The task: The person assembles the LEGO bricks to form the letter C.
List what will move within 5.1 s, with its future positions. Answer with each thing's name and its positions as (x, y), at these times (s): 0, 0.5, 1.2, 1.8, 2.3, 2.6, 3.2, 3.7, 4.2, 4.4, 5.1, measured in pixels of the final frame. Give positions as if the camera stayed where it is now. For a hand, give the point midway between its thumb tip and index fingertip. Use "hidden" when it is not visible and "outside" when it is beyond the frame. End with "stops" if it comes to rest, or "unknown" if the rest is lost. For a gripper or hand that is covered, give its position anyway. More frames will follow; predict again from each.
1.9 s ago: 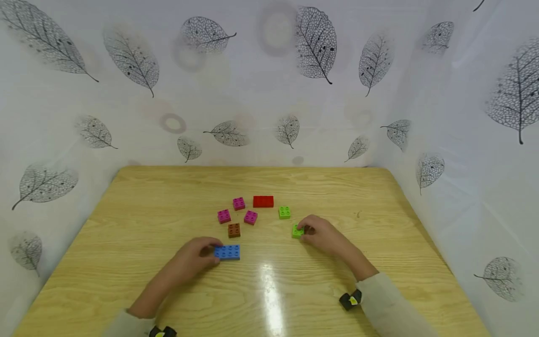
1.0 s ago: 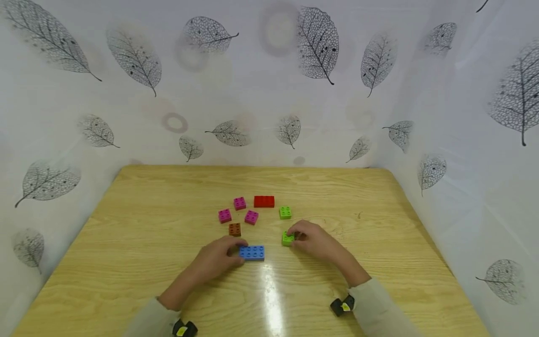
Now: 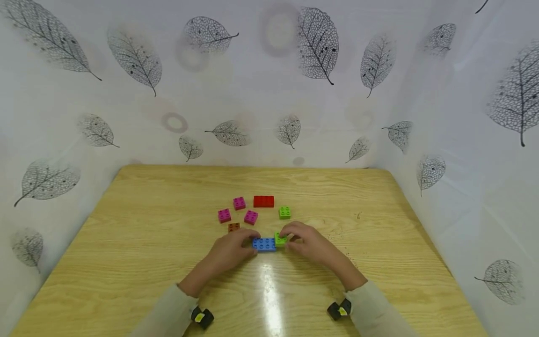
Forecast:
brown square LEGO brick: (234, 227) (234, 227) (234, 227) (234, 227) (234, 227) (234, 229) (235, 229) (241, 234) (251, 240) stops
left hand: (258, 245) (260, 244) (260, 244) (260, 244) (243, 231) (237, 229) (236, 229) (244, 234) (253, 242) stops

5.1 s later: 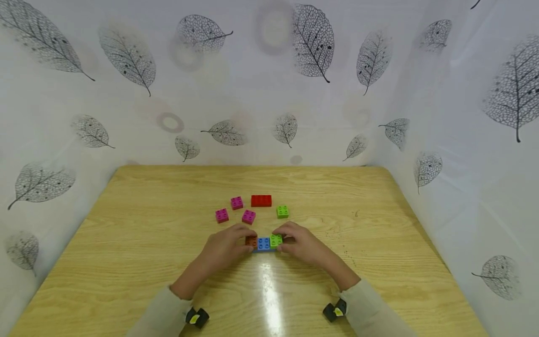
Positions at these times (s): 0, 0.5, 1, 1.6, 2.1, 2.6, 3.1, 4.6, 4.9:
magenta square LEGO brick: (221, 215) (221, 215) (221, 215) (222, 216) (221, 215) (222, 214) (221, 214) (234, 229) (240, 233)
left hand: (255, 244) (254, 243) (248, 236) (225, 218) (223, 215) (222, 213) (222, 213) (236, 230) (241, 234)

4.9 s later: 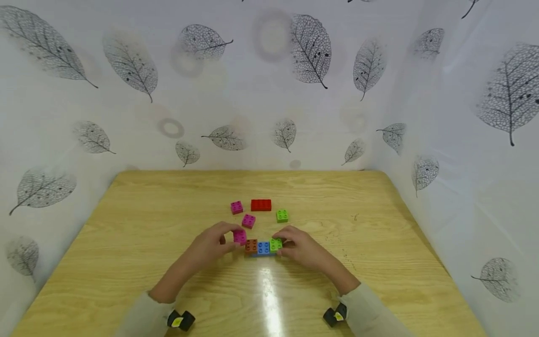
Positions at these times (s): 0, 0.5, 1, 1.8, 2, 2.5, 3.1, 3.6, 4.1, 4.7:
magenta square LEGO brick: (240, 237) (248, 241) (251, 241) stops
left hand: (241, 239) (249, 242) (252, 243) (252, 244) (252, 244) (253, 243) (253, 244) (253, 244) (245, 224) (249, 220)

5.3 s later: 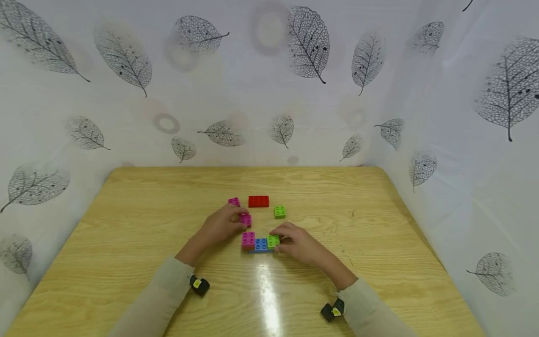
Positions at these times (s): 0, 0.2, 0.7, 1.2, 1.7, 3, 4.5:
magenta square LEGO brick: (245, 220) (244, 220) (242, 221) (247, 227) (248, 234) stops
left hand: (247, 221) (247, 220) (245, 221) (249, 228) (249, 235) (250, 236) (234, 202)

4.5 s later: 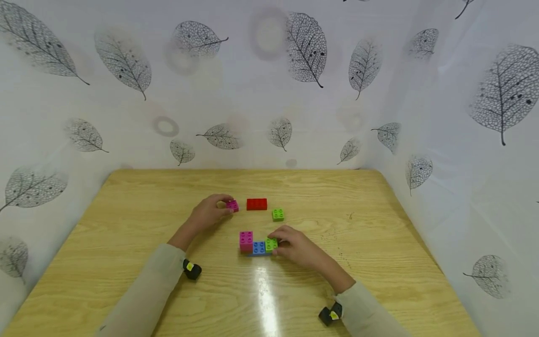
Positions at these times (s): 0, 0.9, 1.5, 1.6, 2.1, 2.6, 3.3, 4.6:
magenta square LEGO brick: (232, 205) (235, 206) (237, 209) (238, 210) (242, 216) (246, 227) (245, 233) (246, 234)
left hand: (232, 204) (236, 207) (238, 210) (238, 210) (242, 216) (246, 228) (245, 235) (247, 235)

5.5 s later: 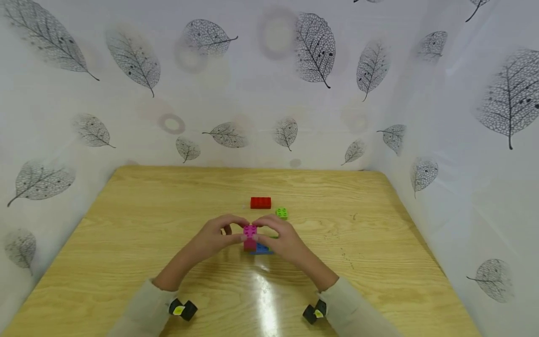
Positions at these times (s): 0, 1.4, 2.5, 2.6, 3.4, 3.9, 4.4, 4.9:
right hand: (250, 233) (252, 234) (268, 201) (267, 200) (261, 202) (261, 202) (261, 206) (263, 214)

